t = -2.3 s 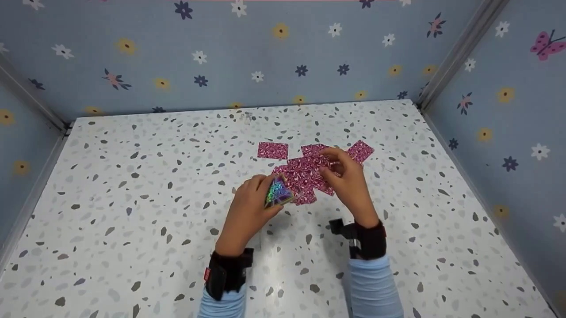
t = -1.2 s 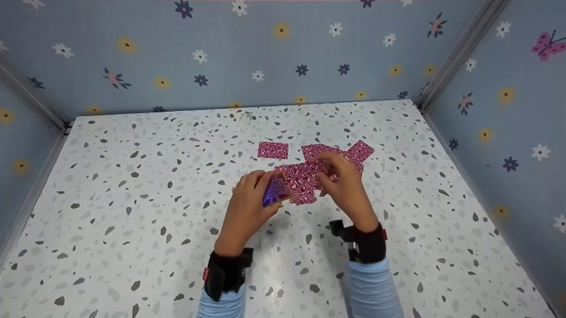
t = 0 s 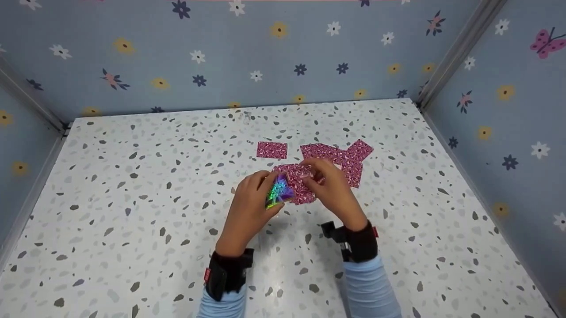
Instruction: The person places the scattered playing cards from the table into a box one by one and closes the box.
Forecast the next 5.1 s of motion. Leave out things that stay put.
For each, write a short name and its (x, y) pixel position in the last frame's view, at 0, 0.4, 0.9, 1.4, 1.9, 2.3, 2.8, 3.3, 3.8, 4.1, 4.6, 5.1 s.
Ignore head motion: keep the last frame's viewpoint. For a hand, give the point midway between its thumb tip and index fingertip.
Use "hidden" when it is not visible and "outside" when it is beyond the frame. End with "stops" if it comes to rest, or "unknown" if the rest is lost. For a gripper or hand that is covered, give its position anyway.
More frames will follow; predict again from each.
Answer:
holographic card box: (278, 192) (277, 191) (275, 190) (275, 190) (274, 189) stops
left hand: (275, 185) (274, 185) (273, 184) (273, 183) (270, 183) (268, 182) stops
right hand: (295, 168) (300, 163) (293, 172) (287, 177) (295, 170) (294, 174) (293, 180) (291, 183) (289, 185) (288, 185) (295, 187) (296, 173)

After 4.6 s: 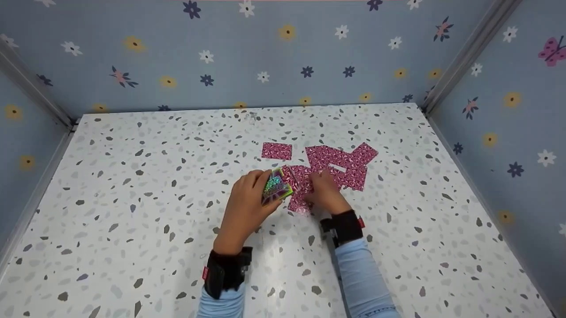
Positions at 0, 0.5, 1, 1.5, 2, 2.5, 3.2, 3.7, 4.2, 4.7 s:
pink patterned playing card: (301, 200) (302, 194) (312, 179) (322, 165) (309, 168) (304, 174) (302, 176) (304, 176) (300, 176) (297, 177)
right hand: (299, 188) (301, 174) (313, 165) (327, 152) (314, 157) (308, 163) (307, 167) (305, 168) (297, 168) (293, 169)

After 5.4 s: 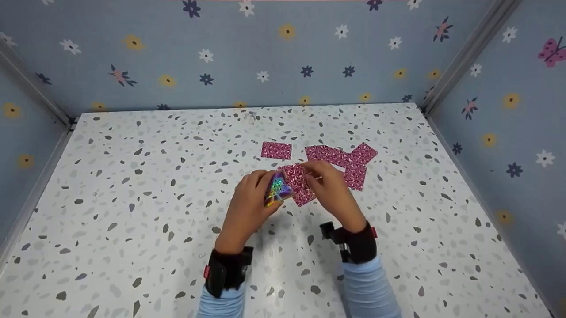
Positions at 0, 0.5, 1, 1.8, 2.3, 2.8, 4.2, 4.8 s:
pink patterned playing card: hidden hidden (330, 181) (330, 181) (328, 182) (326, 183) (334, 192) (328, 172)
right hand: (297, 167) (294, 167) (283, 173) (319, 167) (325, 174) (324, 178) (332, 182) (327, 158)

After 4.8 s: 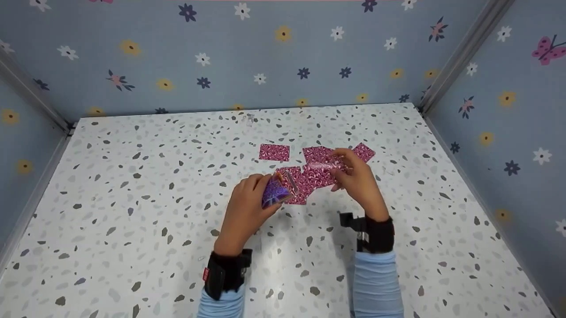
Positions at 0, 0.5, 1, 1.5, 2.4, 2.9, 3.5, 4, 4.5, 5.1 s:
pink patterned playing card: (325, 173) (313, 167) (304, 171) (302, 174) (299, 176) (303, 172) stops
right hand: (324, 159) (317, 156) (306, 160) (306, 163) (307, 166) (307, 162) stops

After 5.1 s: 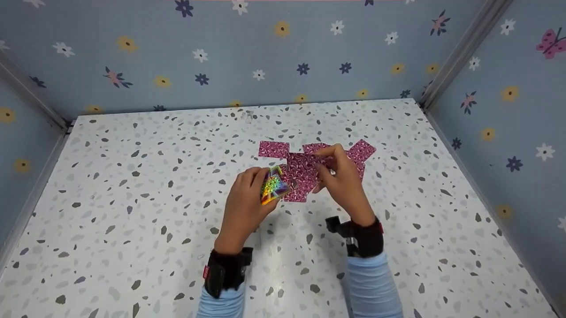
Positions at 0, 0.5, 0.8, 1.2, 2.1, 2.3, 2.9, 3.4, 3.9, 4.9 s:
pink patterned playing card: (304, 166) (300, 170) (298, 172) (299, 174) (297, 172) (296, 173) (291, 174) (285, 171) hidden hidden
right hand: (309, 157) (306, 159) (303, 162) (300, 165) (300, 161) (299, 164) (289, 168) (286, 168) (285, 169) (291, 177)

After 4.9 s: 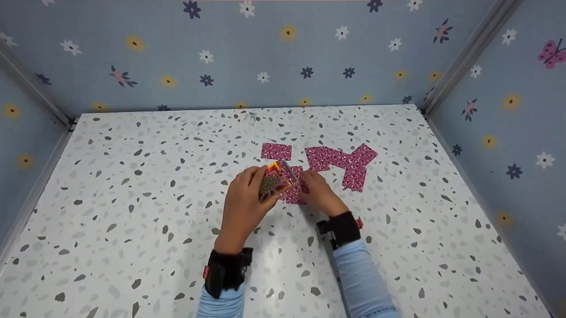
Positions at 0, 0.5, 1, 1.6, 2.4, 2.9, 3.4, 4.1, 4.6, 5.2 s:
pink patterned playing card: (294, 196) (295, 196) (299, 200) (297, 202) (315, 166) (313, 161) (305, 165) (301, 171) stops
right hand: (293, 179) (291, 184) (296, 186) (298, 191) (318, 153) (320, 150) (310, 155) (305, 160) (303, 159) (297, 162)

